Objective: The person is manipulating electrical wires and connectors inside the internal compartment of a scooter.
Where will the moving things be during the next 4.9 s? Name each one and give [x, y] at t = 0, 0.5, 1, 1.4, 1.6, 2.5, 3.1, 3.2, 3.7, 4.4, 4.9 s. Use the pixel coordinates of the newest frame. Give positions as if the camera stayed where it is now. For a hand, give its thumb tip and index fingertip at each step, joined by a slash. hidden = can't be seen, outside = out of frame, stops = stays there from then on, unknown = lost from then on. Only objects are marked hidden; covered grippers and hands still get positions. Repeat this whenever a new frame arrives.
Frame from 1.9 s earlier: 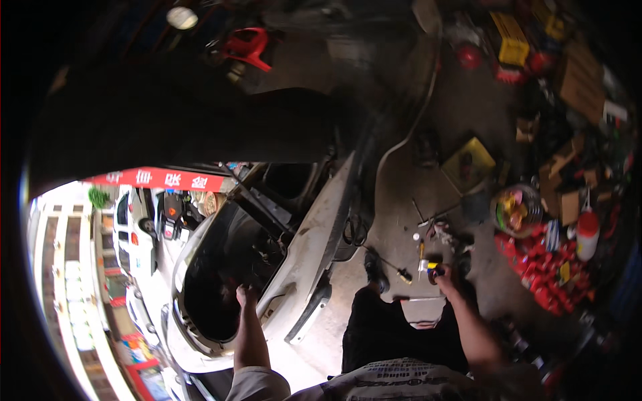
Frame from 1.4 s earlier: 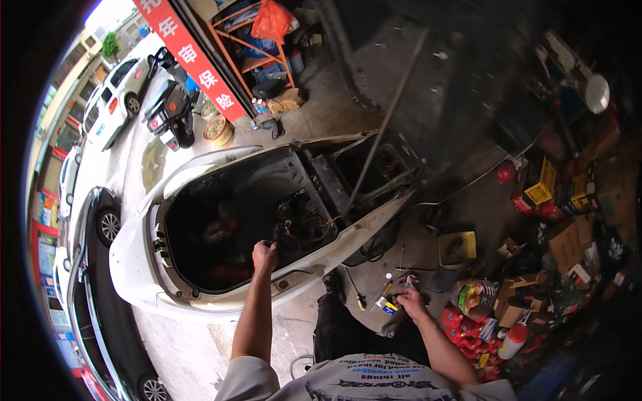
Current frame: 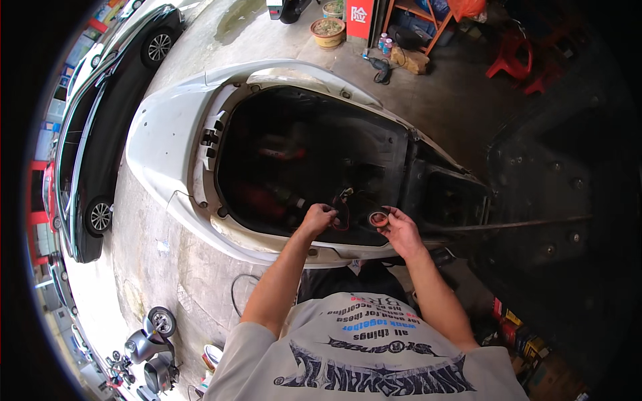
roll of black electrical tape: [378, 219] [359, 213] [352, 215] [353, 218] [352, 217] [356, 214] [349, 218] [349, 218] [346, 216] [340, 217] [332, 217]
left hand: [338, 211]/[337, 213] [345, 209]/[348, 210] [345, 211]/[345, 214] [345, 213]/[345, 219] [344, 212]/[343, 218] [341, 210]/[346, 211] [345, 213]/[343, 216] [345, 213]/[343, 217] [339, 215]/[339, 221] [332, 217]/[332, 218] [326, 220]/[324, 214]
right hand: [391, 212]/[385, 208] [366, 214]/[361, 210] [361, 216]/[358, 212] [355, 219]/[355, 214] [356, 219]/[358, 213] [363, 217]/[362, 211] [355, 220]/[355, 215] [355, 221]/[355, 215] [348, 221]/[350, 214] [344, 217]/[344, 217] [331, 216]/[331, 220]

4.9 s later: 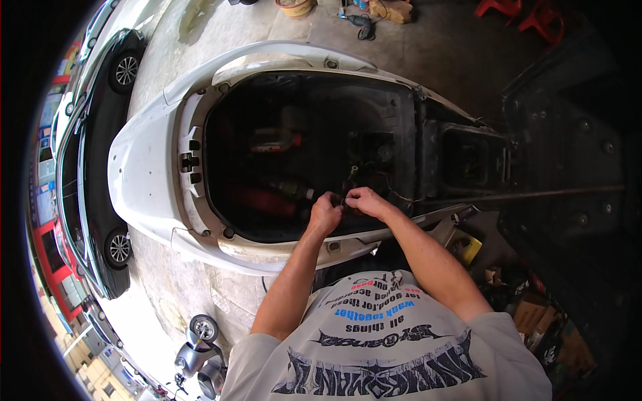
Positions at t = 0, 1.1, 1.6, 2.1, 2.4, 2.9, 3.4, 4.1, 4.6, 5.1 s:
right hand: [346, 201]/[347, 205] [346, 199]/[345, 201] [348, 199]/[345, 196] [349, 200]/[346, 198] [348, 200]/[348, 195] [342, 193]/[339, 194] [343, 189]/[340, 188] [351, 197]/[347, 190] [355, 199]/[353, 193] [348, 195]/[347, 193]

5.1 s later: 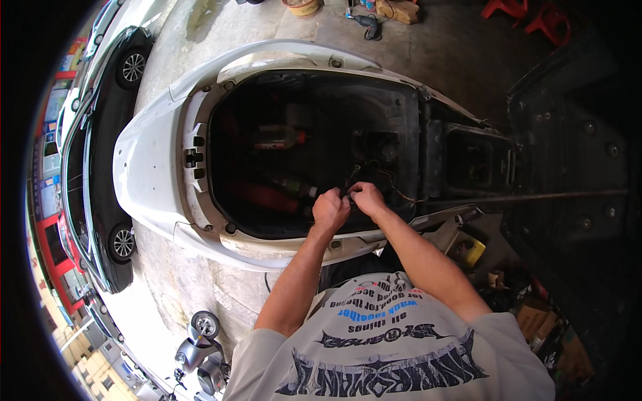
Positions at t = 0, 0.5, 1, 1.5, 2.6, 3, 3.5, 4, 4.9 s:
left hand: [346, 198]/[340, 199] [345, 200]/[340, 201] [347, 203]/[341, 199] [351, 200]/[343, 200] [346, 200]/[342, 196] [348, 201]/[344, 196] [344, 200]/[342, 195] [346, 198]/[342, 193] [356, 187]/[361, 188]
right hand: [351, 194]/[350, 192] [349, 185]/[343, 188] [352, 185]/[350, 189] [358, 197]/[357, 191] [357, 178]/[351, 193] [359, 197]/[360, 201] [359, 202]/[356, 199] [348, 196]/[347, 190] [367, 200]/[369, 193]

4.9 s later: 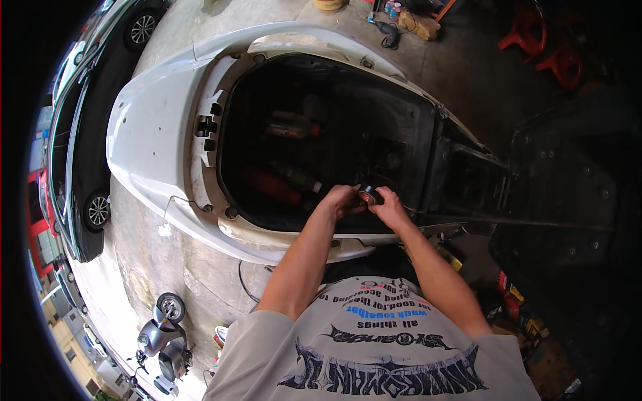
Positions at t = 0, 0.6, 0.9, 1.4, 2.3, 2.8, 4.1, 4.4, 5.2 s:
roll of black electrical tape: [368, 194] [371, 200] [372, 204] [367, 198] [362, 200] [373, 183] [374, 191] [372, 187] [367, 192]
right hand: [371, 204]/[373, 197] [369, 195]/[369, 200] [370, 200]/[371, 203] [364, 201]/[365, 194] [366, 201]/[370, 190] [373, 187]/[369, 187] [372, 192]/[372, 187] stops

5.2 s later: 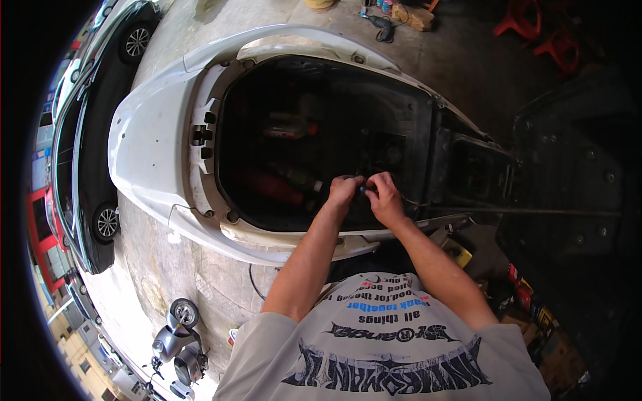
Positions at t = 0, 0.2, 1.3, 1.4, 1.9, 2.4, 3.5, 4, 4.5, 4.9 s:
roll of black electrical tape: [367, 188] [369, 187] [377, 184] [374, 189] [366, 193] [356, 193] [343, 184] [345, 178] [362, 191] [360, 195]
scooter wire bundle with connectors: [361, 180] [362, 180] [361, 179] [362, 179] [358, 184] [350, 184] [342, 186] [338, 184] [350, 189] [351, 191]
left hand: [361, 177]/[360, 181] [361, 178]/[363, 182] [362, 182]/[361, 185] [360, 183]/[357, 184] [357, 190]/[350, 189] [347, 189]/[340, 188] [344, 195]/[346, 188] [343, 194]/[338, 186] [348, 198]/[345, 191] [348, 199]/[340, 194]
right hand: [371, 192]/[369, 183] [373, 190]/[369, 182] [375, 185]/[377, 176] [374, 187]/[374, 185] [366, 195]/[364, 189] [355, 192]/[354, 188] [353, 174]/[346, 174] [351, 176]/[345, 170] [359, 192]/[358, 187] [360, 196]/[358, 193]

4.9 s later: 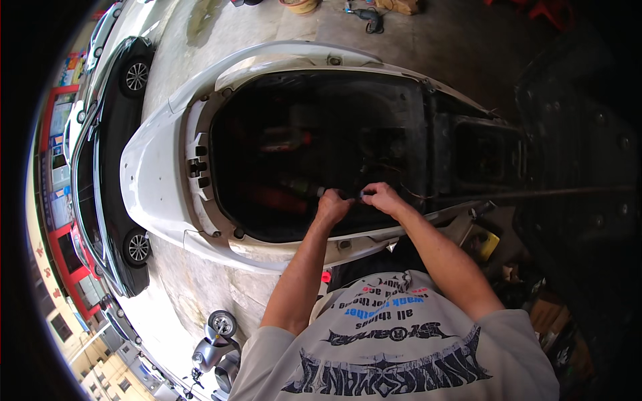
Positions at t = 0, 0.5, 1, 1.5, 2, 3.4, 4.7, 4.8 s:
left hand: [352, 201]/[345, 197] [354, 196]/[347, 197] [348, 193]/[343, 196] [348, 193]/[344, 193] [350, 195]/[348, 195] [350, 199]/[346, 194] [368, 189]/[362, 190] [368, 190]/[362, 188]
right hand: [363, 196]/[362, 194] [363, 204]/[361, 198] [358, 199]/[357, 194] [356, 191]/[356, 186] [358, 190]/[358, 184] [363, 175]/[357, 187] [369, 200]/[374, 195] [369, 199]/[374, 194]

